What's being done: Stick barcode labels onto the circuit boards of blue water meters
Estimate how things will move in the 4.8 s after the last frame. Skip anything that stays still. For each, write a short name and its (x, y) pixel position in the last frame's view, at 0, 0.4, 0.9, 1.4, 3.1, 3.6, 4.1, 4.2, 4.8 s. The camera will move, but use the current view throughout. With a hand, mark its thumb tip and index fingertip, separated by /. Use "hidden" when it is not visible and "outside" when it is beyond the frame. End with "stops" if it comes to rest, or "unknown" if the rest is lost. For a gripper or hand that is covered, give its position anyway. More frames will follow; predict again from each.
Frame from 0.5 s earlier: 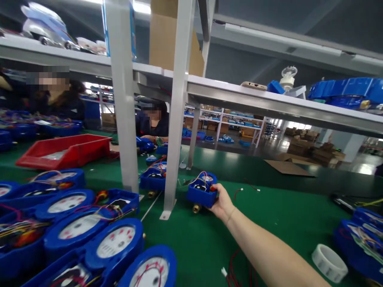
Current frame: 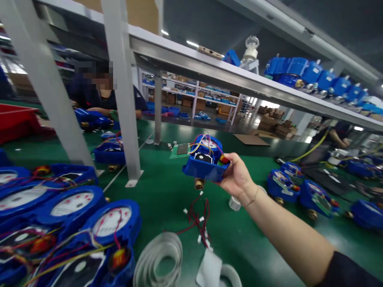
blue water meter with circuit board: (206, 161) outside outside (268, 284) (257, 250) (257, 250) (261, 270) (262, 280) outside
loose roll of barcode labels: (218, 274) (218, 274) (213, 233) (211, 207) (204, 201) stops
right hand: (224, 155)/(217, 157) outside outside (283, 265)/(263, 245) (343, 248)/(321, 224) outside/(341, 212) outside/(268, 223) outside/(258, 254) outside

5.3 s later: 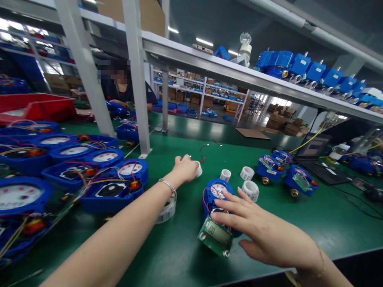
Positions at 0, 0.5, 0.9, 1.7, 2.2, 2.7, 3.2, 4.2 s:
loose roll of barcode labels: (196, 169) (186, 194) (183, 217) (170, 283) outside (161, 255) (174, 239) (167, 225)
left hand: (206, 167)/(204, 163) (188, 183)/(195, 177) (187, 206)/(194, 195) outside/(185, 270) outside/(192, 286) (174, 275)/outside (176, 261)/(181, 246) (224, 205)/(211, 200)
right hand: (253, 237)/(211, 218) (244, 240)/(237, 218) (197, 256)/(207, 211) outside outside outside outside (251, 236)/(264, 218)

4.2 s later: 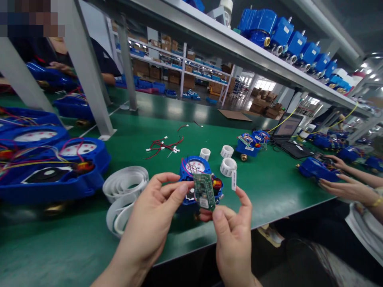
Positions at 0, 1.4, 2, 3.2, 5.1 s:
blue water meter with circuit board: (199, 182) (199, 182) (199, 182) (199, 182) (255, 199)
left hand: (190, 182)/(178, 179) (212, 172)/(193, 159) (191, 163)/(177, 156) (190, 162)/(181, 158) (246, 185)/(233, 178)
right hand: (218, 209)/(234, 191) (219, 210)/(238, 224) (219, 227)/(219, 226) (215, 203)/(215, 208) (253, 222)/(271, 203)

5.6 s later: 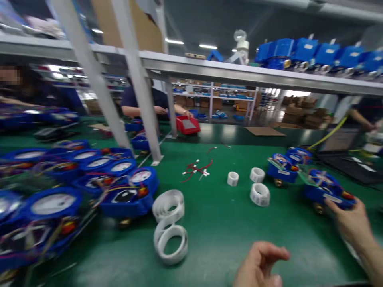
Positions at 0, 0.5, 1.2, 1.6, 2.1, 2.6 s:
blue water meter with circuit board: (296, 224) (291, 203) stops
blue water meter with circuit board: (129, 195) (129, 195) (133, 203) (139, 200) (140, 200) (169, 233)
loose roll of barcode labels: (171, 242) (171, 242) (171, 242) (159, 249) (170, 246) (215, 204)
large coil of label tape: (169, 206) (169, 206) (167, 213) (176, 209) (184, 205) (223, 191)
left hand: (296, 277)/(284, 254) (90, 246)/(82, 244) (116, 209)/(123, 209) (124, 204)/(132, 204) (124, 206)/(131, 205) (156, 253)/(160, 237)

